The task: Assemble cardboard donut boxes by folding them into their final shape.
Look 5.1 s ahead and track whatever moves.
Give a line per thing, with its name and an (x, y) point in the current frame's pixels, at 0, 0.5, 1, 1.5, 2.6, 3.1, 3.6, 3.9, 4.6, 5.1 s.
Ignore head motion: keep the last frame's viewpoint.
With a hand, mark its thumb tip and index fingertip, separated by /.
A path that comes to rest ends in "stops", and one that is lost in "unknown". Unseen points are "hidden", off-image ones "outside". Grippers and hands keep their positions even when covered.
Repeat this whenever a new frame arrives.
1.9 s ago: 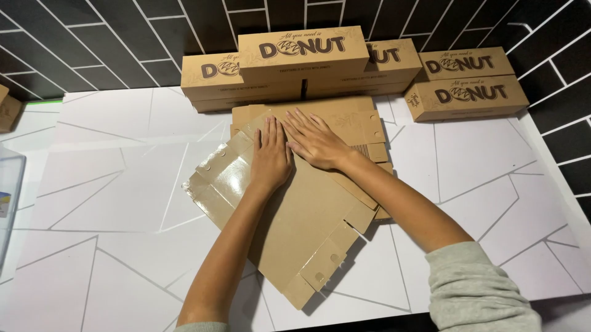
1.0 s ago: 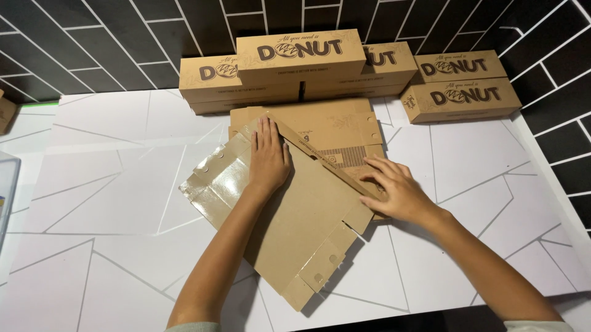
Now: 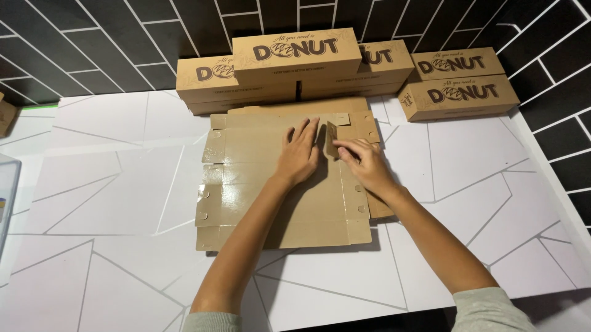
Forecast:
brown cardboard donut box: (282, 183) (281, 182) (282, 182) (295, 176) (301, 173) (299, 174) (299, 177) (300, 176) (297, 175) (304, 174)
left hand: (316, 148)/(319, 120) (324, 147)/(325, 128) (324, 148)/(324, 128) (281, 150)/(267, 125) (248, 146)/(239, 132) (259, 152)/(245, 139) (263, 153)/(249, 144) (257, 152)/(247, 135) (237, 166)/(211, 160) (234, 185)/(227, 174)
right hand: (341, 149)/(333, 144) (330, 167)/(330, 147) (321, 168)/(328, 147) (333, 145)/(332, 128) (257, 148)/(253, 129) (256, 150)/(250, 130) (257, 151)/(248, 131) (257, 148)/(249, 130) (376, 157)/(384, 160) (376, 167)/(376, 171)

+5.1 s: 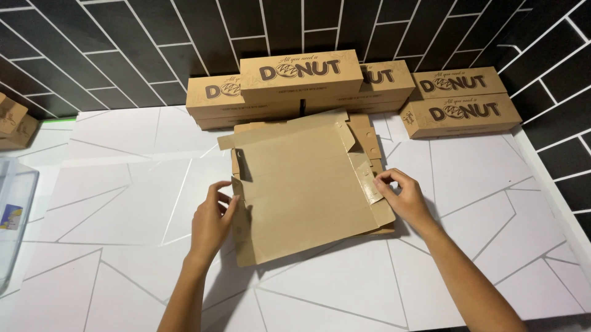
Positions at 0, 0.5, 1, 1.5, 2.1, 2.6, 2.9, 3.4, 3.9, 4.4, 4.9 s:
brown cardboard donut box: (305, 188) (297, 173) (296, 170) (292, 173) (293, 170) (300, 167) (298, 163) (301, 163) (301, 164) (301, 165) (298, 158)
left hand: (237, 198)/(230, 187) (272, 235)/(261, 203) (335, 207)/(334, 182) (341, 204)/(340, 179) (335, 212)/(331, 184) (274, 224)/(250, 193) (284, 211)/(255, 182) (256, 194)/(256, 186) (251, 193)/(231, 183) (249, 227)/(242, 219) (245, 193)/(228, 189)
right hand: (376, 182)/(376, 186) (351, 207)/(345, 180) (349, 204)/(341, 182) (357, 207)/(342, 191) (359, 194)/(342, 182) (360, 194)/(344, 181) (357, 196)/(343, 181) (353, 196)/(343, 181) (358, 194)/(355, 178) (376, 208)/(381, 201) (354, 207)/(354, 195)

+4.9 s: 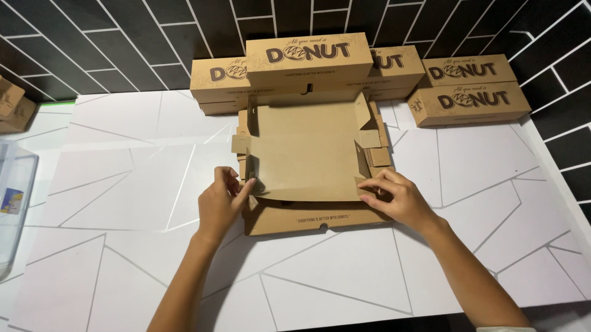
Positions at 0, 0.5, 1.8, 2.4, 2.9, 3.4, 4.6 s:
left hand: (252, 183)/(234, 179) (253, 185)/(243, 177) (249, 180)/(249, 175) (256, 189)/(249, 188) (262, 188)/(252, 186) (364, 187)/(369, 174) (366, 185)/(371, 169)
right hand: (363, 199)/(363, 187) (358, 203)/(356, 198) (373, 166)/(367, 165) (364, 170)/(366, 173) (368, 182)/(366, 176) (375, 170)/(369, 158) (376, 176)/(377, 167)

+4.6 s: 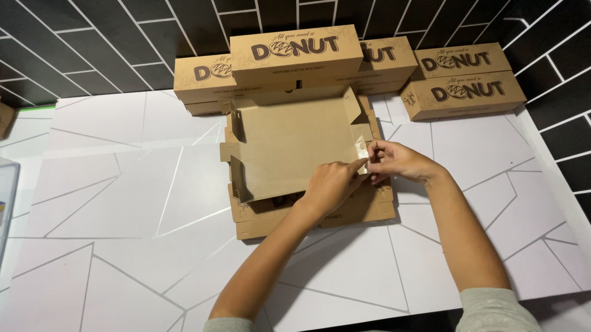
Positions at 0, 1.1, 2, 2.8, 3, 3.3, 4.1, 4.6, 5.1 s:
left hand: (357, 179)/(363, 163) (230, 187)/(237, 186) (233, 189)/(239, 188) (246, 186)/(243, 188) (252, 187)/(245, 196) (225, 154)/(218, 167) (252, 149)/(237, 152) (254, 150)/(233, 147) (235, 140)/(229, 132)
right hand: (368, 169)/(370, 159) (252, 193)/(244, 180) (255, 195)/(240, 184) (254, 195)/(241, 177) (257, 194)/(248, 172) (372, 120)/(377, 117) (378, 105)/(358, 122) (347, 121)/(360, 130) (351, 108)/(358, 100)

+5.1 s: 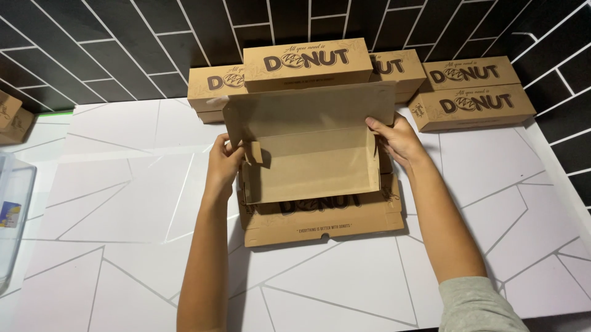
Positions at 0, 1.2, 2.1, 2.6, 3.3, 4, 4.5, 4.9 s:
brown cardboard donut box: (311, 149) (310, 146) (311, 148) (307, 140) (288, 153) (285, 158) stops
left hand: (246, 148)/(240, 139) (243, 139)/(246, 131) (251, 132)/(252, 132) (247, 145)/(256, 147) (334, 158)/(332, 155) (345, 161)/(341, 151) stops
right hand: (361, 118)/(368, 111) (365, 127)/(364, 122) (360, 119)/(361, 118) (363, 119)/(362, 115) (342, 151)/(350, 155) (357, 157)/(354, 147) (354, 151)/(350, 141) (352, 150)/(349, 142)

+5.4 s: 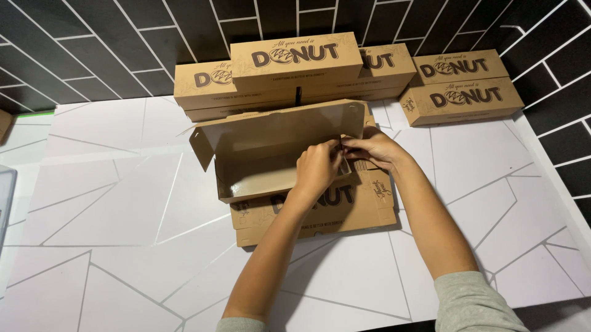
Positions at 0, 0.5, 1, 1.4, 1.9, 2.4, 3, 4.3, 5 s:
brown cardboard donut box: (281, 153) (279, 147) (301, 148) (304, 147) (309, 156) (309, 158) (311, 159) (293, 140) (295, 140)
left hand: (339, 154)/(337, 143) (254, 163)/(246, 179) (232, 161)/(228, 174) (237, 163)/(231, 163) (242, 173)/(238, 157) (248, 164)/(244, 166) (246, 162)/(246, 165) (232, 159)/(225, 155) (224, 130)/(207, 128)
right hand: (344, 144)/(343, 138) (335, 149)/(343, 153) (361, 114)/(381, 107) (319, 151)/(327, 154) (263, 174)/(268, 168) (315, 165)/(273, 162) (262, 173)/(275, 156) (368, 110)/(385, 90) (369, 108)/(371, 93)

